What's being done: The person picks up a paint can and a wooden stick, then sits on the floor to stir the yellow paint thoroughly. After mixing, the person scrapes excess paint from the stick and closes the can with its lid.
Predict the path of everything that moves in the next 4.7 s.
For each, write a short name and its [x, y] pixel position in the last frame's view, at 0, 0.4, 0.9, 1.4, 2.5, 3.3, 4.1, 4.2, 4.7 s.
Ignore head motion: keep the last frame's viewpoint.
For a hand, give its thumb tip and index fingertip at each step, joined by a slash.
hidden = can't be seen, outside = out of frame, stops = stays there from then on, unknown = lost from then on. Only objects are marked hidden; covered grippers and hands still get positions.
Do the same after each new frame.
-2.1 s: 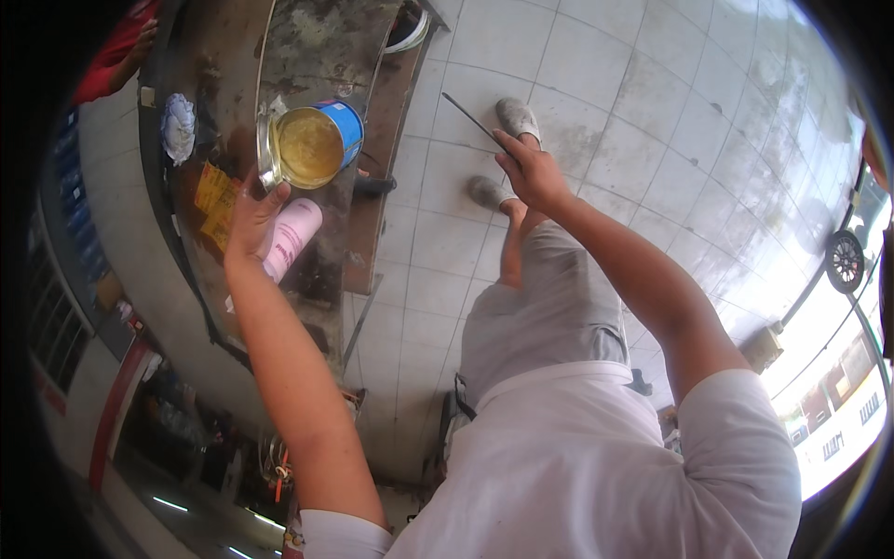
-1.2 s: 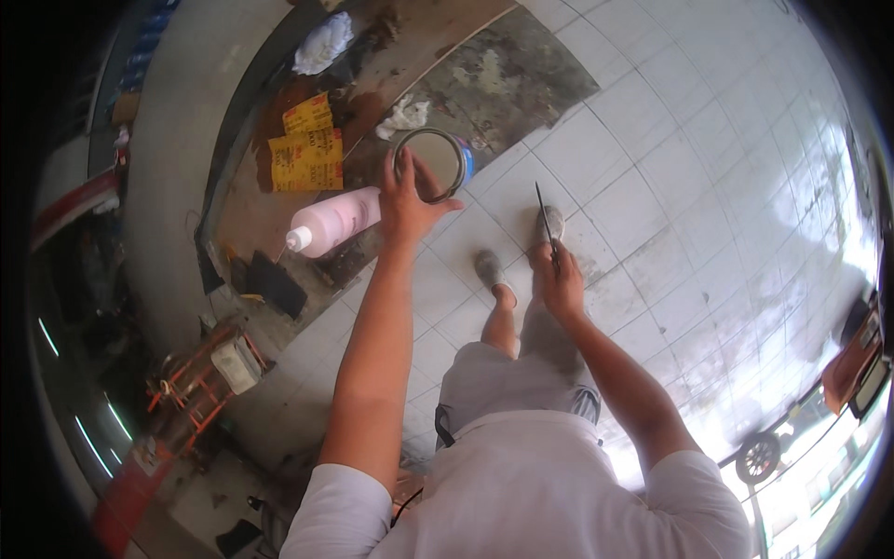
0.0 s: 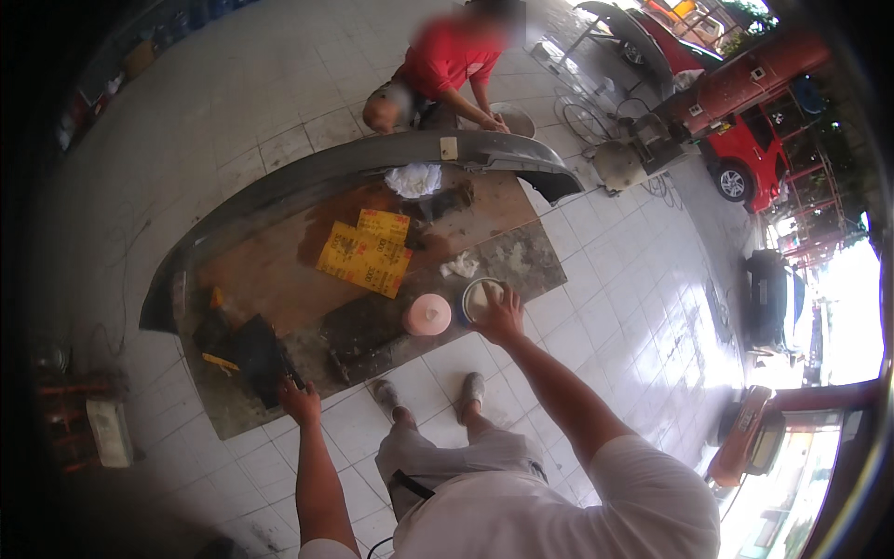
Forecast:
blue paint can: [478, 305] [477, 301] [476, 304] [519, 314] [359, 437] [106, 413] [56, 272] [54, 256] hidden
round metal can lid: [485, 300] [478, 300] [476, 303] [520, 306] [358, 421] [108, 401] [58, 264] [56, 248] hidden
left hand: [307, 384]/[282, 377] [314, 426]/[297, 416] [355, 475]/[345, 473] [383, 482]/[383, 493] [316, 551]/[321, 549] [217, 547]/[226, 554] [60, 307]/[60, 306] [58, 294]/[59, 296] [46, 303]/[48, 308]
right hand: [471, 328]/[485, 282] [464, 330]/[472, 277] [468, 328]/[468, 281] [513, 327]/[514, 283] [369, 444]/[334, 398] [119, 418]/[99, 391] [112, 304]/[120, 268] [104, 288]/[114, 257] unknown

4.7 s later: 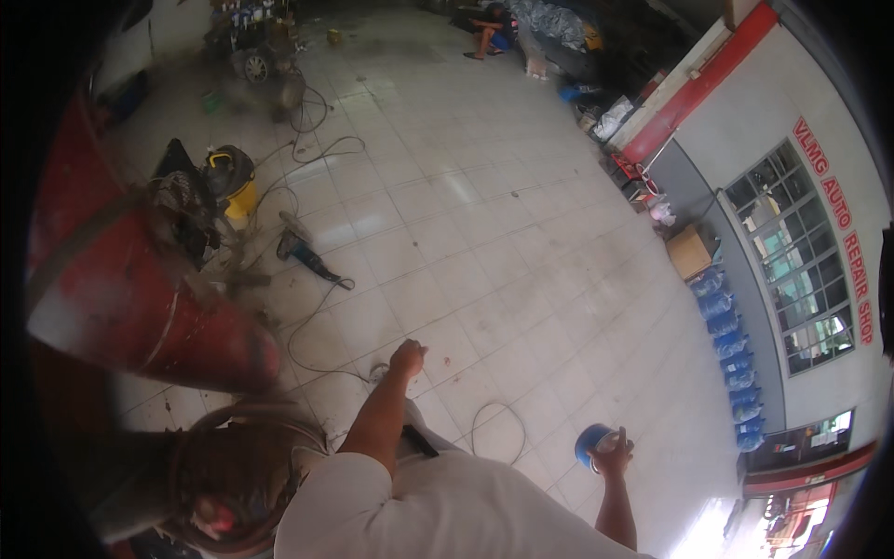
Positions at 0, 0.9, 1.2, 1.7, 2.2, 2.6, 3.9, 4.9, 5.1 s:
blue paint can: [596, 447] [524, 208] [501, 135] [460, 90] [429, 61] [413, 46] [391, 11] outside outside
round metal can lid: [608, 446] hidden hidden hidden hidden hidden hidden outside outside
left hand: [428, 357]/[418, 350] [343, 215]/[334, 225] [353, 181]/[344, 193] [341, 77]/[336, 84] [354, 96]/[354, 103] [324, 60]/[323, 66] [334, 12]/[331, 15] outside outside
right hand: [587, 459]/[624, 432] [519, 207]/[535, 195] [503, 129]/[519, 123] [418, 70]/[425, 68] [404, 36]/[411, 37] [412, 44]/[419, 43] [389, 9]/[397, 11] outside outside

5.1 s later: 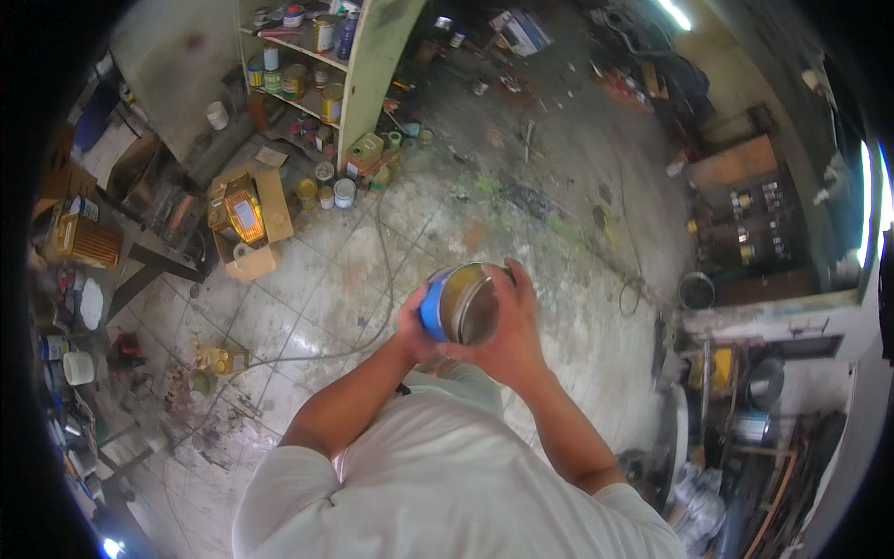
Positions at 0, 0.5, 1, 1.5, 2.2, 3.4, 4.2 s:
blue paint can: [451, 306] [425, 161] [407, 195] [359, 236] [345, 226] [339, 234] [348, 224]
round metal can lid: [479, 306] [481, 67] [444, 106] [394, 197] stops
wooden stirring stick: hidden [381, 155] [381, 155] [381, 155] [374, 165] [363, 168] [379, 184]
left hand: [422, 278]/[463, 273] [386, 170]/[412, 148] [379, 205]/[389, 184] [349, 236]/[351, 224] [336, 226]/[338, 212] [330, 249]/[326, 232] [336, 239]/[336, 221]
right hand: [446, 349]/[490, 263] [528, 71]/[468, 71] [462, 93]/[434, 108] [401, 186]/[395, 200] [389, 162]/[386, 157] [355, 167]/[351, 168] [369, 182]/[367, 183]

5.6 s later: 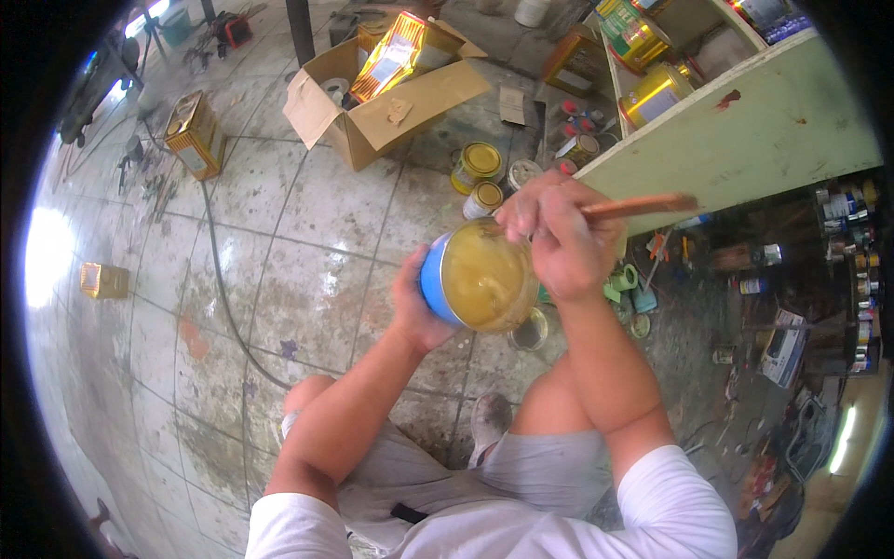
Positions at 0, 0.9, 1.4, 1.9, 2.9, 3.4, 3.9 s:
blue paint can: [476, 275] [473, 267] [471, 263] [463, 247] [461, 267] [479, 285] [455, 264]
wooden stirring stick: [594, 212] [602, 236] [563, 210] [568, 222] [571, 220] [582, 252] [574, 245]
left hand: [418, 245]/[472, 238] [410, 241]/[466, 233] [412, 243]/[467, 233] [401, 232]/[446, 215] [401, 238]/[454, 229] [424, 244]/[474, 233] [397, 235]/[449, 229]
right hand: [561, 191]/[549, 232] [601, 205]/[565, 255] [525, 175]/[522, 223] [548, 171]/[536, 229] [556, 168]/[544, 249] [545, 211]/[526, 257] [545, 230]/[533, 276]

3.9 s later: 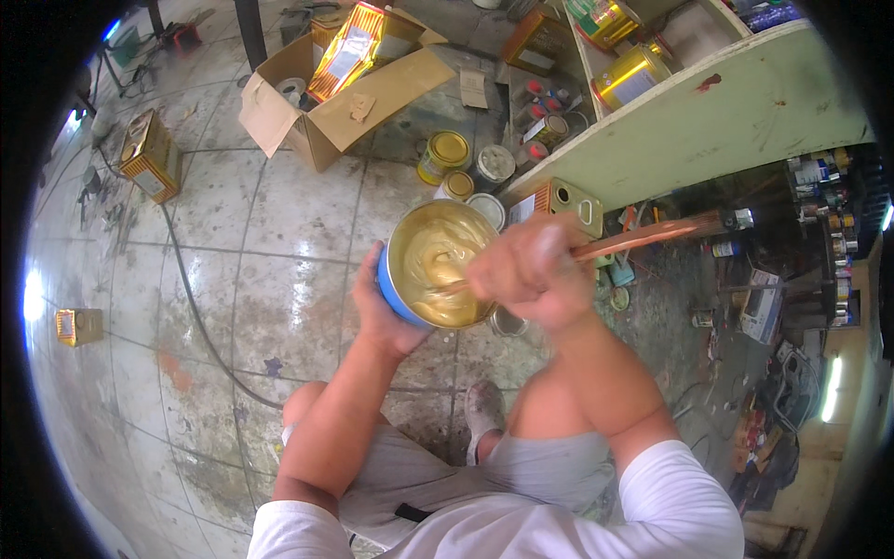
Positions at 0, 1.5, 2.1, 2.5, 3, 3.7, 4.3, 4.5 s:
blue paint can: [439, 266] [411, 267] [437, 284] [418, 265] [431, 279] [446, 292] [425, 266] [441, 282]
wooden stirring stick: [580, 253] [543, 267] [550, 239] [571, 257] [551, 278] [586, 238] [571, 267] [593, 247]
left hand: [375, 243]/[428, 230] [347, 255]/[397, 234] [374, 258]/[422, 243] [352, 257]/[402, 233] [366, 261]/[416, 241] [373, 260]/[427, 244] [362, 255]/[413, 235] [370, 258]/[418, 239]
right hand: [552, 242]/[538, 286] [521, 234]/[507, 292] [524, 204]/[499, 266] [538, 249]/[518, 295] [495, 262]/[483, 307] [563, 207]/[538, 265] [541, 234]/[529, 292] [551, 223]/[530, 275]

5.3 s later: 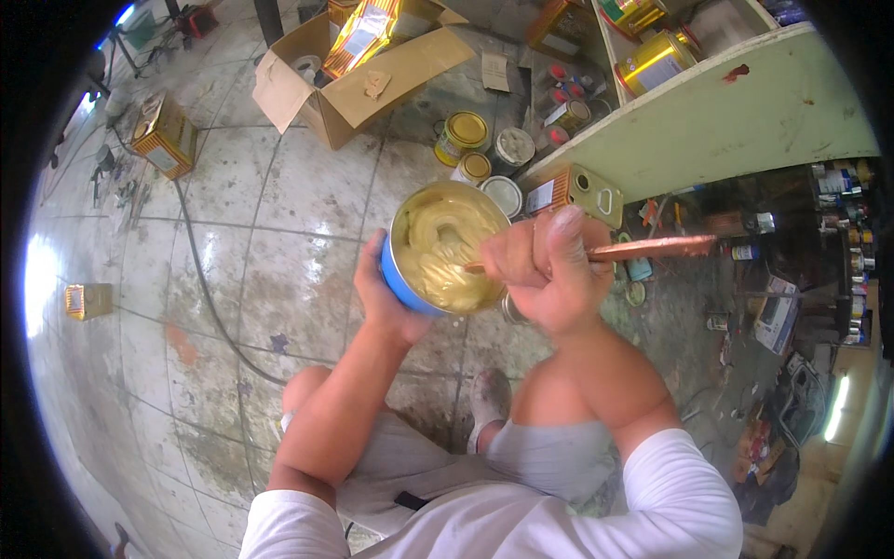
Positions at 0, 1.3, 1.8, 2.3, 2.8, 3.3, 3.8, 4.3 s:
blue paint can: [444, 249] [458, 285] [453, 270] [448, 274] [449, 263] [452, 291] [449, 280] [457, 298]
wooden stirring stick: [592, 254] [588, 254] [574, 301] [568, 275] [575, 353] [593, 277] [587, 342] [579, 285]
left hand: [380, 234]/[428, 216] [394, 242]/[450, 227] [391, 239]/[449, 233] [391, 242]/[445, 236] [386, 242]/[437, 229] [386, 248]/[446, 240] [383, 251]/[441, 239] [397, 260]/[449, 250]
right hand: [576, 207]/[553, 280] [554, 253]/[533, 280] [549, 302]/[534, 321] [497, 283]/[512, 300] [515, 366]/[521, 358] [540, 275]/[546, 294] [571, 354]/[554, 353] [529, 289]/[523, 303]

